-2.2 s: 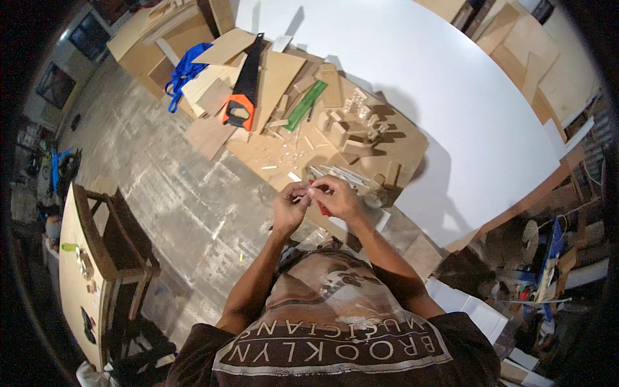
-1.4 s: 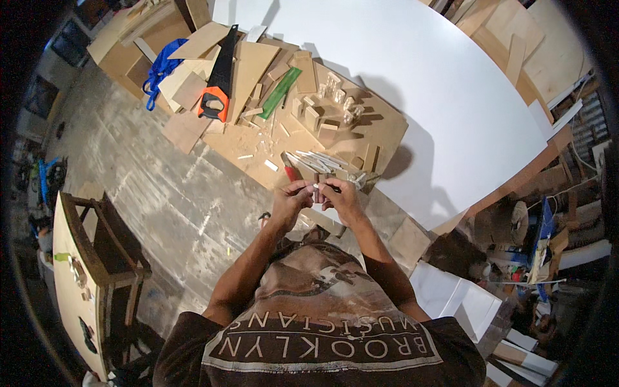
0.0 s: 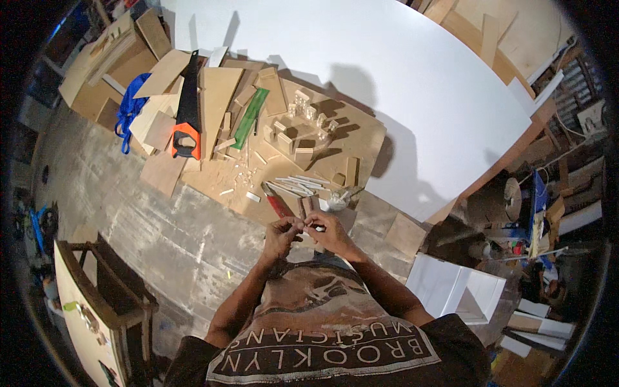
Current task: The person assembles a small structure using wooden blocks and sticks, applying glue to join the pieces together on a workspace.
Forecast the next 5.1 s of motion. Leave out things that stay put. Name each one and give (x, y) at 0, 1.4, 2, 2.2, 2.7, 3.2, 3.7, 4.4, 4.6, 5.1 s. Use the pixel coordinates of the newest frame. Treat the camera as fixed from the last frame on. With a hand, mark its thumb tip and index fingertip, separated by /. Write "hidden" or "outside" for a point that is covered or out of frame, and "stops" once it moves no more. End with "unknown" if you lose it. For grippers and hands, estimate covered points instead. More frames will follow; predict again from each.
thin glue applicator stick: (309, 226) (321, 226) (336, 188) (345, 190) (337, 153) (330, 145) (329, 143) (330, 144) (337, 148) (345, 191)
small wooden piece: (300, 227) (305, 245) (270, 256) (267, 254) (260, 260) (248, 271) (247, 269) (247, 269) (251, 264) (304, 206)
left hand: (301, 224)/(302, 225) (313, 239)/(312, 235) (276, 249)/(275, 246) (275, 246)/(273, 243) (266, 251)/(263, 249) (254, 262)/(251, 260) (254, 258)/(251, 258) (253, 259)/(250, 258) (257, 256)/(256, 254) (311, 203)/(307, 200)
right hand: (306, 229)/(308, 222) (326, 227)/(325, 223) (346, 193)/(344, 190) (350, 187)/(348, 185) (342, 158)/(340, 154) (332, 150)/(333, 146) (332, 149)/(332, 144) (331, 150)/(333, 146) (342, 155)/(342, 150) (351, 193)/(350, 189)

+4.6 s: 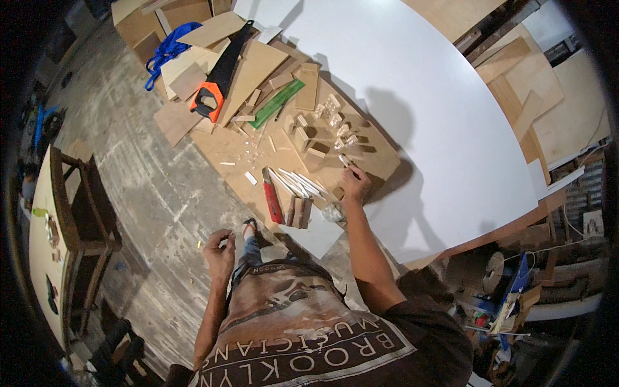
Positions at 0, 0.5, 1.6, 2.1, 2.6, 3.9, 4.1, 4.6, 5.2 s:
thin glue applicator stick: (345, 163) (339, 205) hidden hidden hidden hidden hidden hidden hidden
small wooden piece: (223, 242) (295, 205) (349, 184) (332, 154) stops
left hand: (232, 236)/(231, 234) (302, 205)/(300, 200) (349, 182)/(351, 183) (329, 153)/(334, 156) (332, 150)/(331, 151) stops
right hand: (348, 170)/(350, 166) (344, 210)/(344, 205) (354, 181)/(351, 180) (375, 184)/(371, 180) (372, 194)/(368, 192) (374, 200)/(371, 197) (375, 200)/(370, 199) (375, 204)/(372, 200) (375, 205)/(373, 203)

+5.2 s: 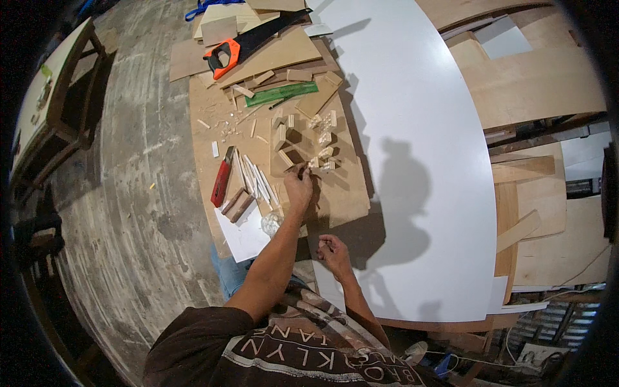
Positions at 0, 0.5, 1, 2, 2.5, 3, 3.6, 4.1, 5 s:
left hand: (306, 169)/(305, 164) (308, 168)/(308, 160) (309, 168)/(308, 162) (294, 227)/(297, 221) (147, 210)/(151, 212) (131, 238)/(131, 238) (134, 223)/(131, 224) (122, 224)/(122, 225) (192, 129)/(199, 128)
right hand: (320, 242)/(320, 239) (321, 243)/(320, 241) (321, 244)/(319, 241) (338, 257)/(338, 253) (269, 310)/(269, 317) (259, 297)/(261, 302) (242, 217)/(245, 223) (215, 135)/(217, 131) (205, 134)/(206, 140)

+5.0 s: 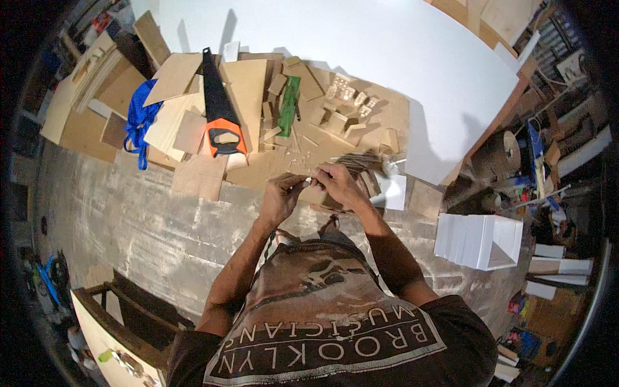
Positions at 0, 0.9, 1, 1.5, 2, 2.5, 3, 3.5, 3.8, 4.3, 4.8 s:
brown sanding block: hidden (365, 181) (369, 180) (371, 178) (376, 192) (373, 179) (375, 184) stops
short pale wooden stick: (309, 180) (312, 202) (316, 197) (303, 179) hidden hidden hidden hidden hidden hidden hidden
thin wooden stick: hidden hidden hidden hidden (306, 134) (316, 157) (348, 169) (380, 168) (385, 122) (366, 115) (365, 114)
left hand: (304, 186)/(305, 179) (313, 206)/(313, 206) (317, 201)/(317, 202) (308, 182)/(306, 178) (310, 145)/(312, 138) (318, 158)/(311, 141) (344, 169)/(342, 166) (352, 174)/(354, 177) (273, 216)/(274, 213) (318, 291)/(317, 291) (320, 297)/(321, 297)
right hand: (312, 177)/(313, 181) (358, 192)/(365, 173) (362, 189)/(368, 174) (363, 189)/(368, 177) (374, 203)/(375, 188) (367, 190)/(370, 175) (357, 170)/(353, 163) (384, 169)/(381, 168) (388, 125)/(386, 128) (367, 118)/(366, 120) (364, 118)/(365, 119)

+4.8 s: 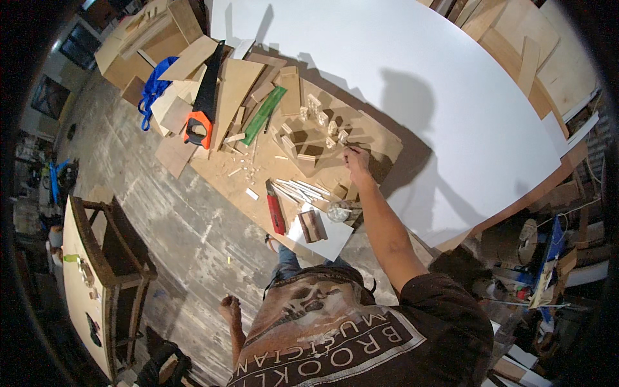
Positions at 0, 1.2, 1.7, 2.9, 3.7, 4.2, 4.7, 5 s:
thin wooden stick: (346, 146) (344, 144) (344, 150) (245, 209) (337, 177) (342, 147) stops
left hand: (233, 297)/(235, 298) (238, 302)/(239, 304) (240, 295)/(242, 295) (243, 207)/(248, 204) (336, 176)/(339, 180) (342, 146)/(345, 148) (338, 144)/(342, 147) (338, 144)/(342, 145)
right hand: (344, 150)/(344, 151) (342, 145)/(341, 148) (344, 152)/(345, 155) (247, 216)/(248, 207) (367, 231)/(370, 225) (434, 223)/(434, 218) stops

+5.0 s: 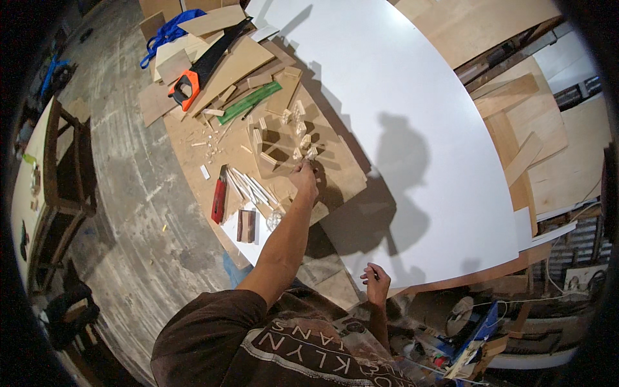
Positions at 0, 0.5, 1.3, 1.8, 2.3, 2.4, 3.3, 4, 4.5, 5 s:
red utility knife: (220, 196) (220, 196) (220, 196) (220, 196) (220, 196) (220, 196) (218, 183) (195, 191) stops
thin wooden stick: (306, 161) (304, 159) (304, 160) (304, 160) (304, 162) (309, 169) (196, 166) (200, 169) stops
left hand: (306, 158)/(309, 161) (306, 158)/(308, 159) (306, 158)/(308, 160) (306, 159)/(307, 160) (302, 160)/(305, 163) (304, 168)/(308, 171) (196, 168)/(198, 165) (198, 174)/(202, 170) stops
right hand: (368, 269)/(368, 264) (365, 268)/(365, 264) (362, 269)/(362, 265) (360, 270)/(360, 266) (356, 268)/(355, 267) (354, 269)/(353, 266) (222, 196)/(232, 190) (194, 199)/(200, 197) stops

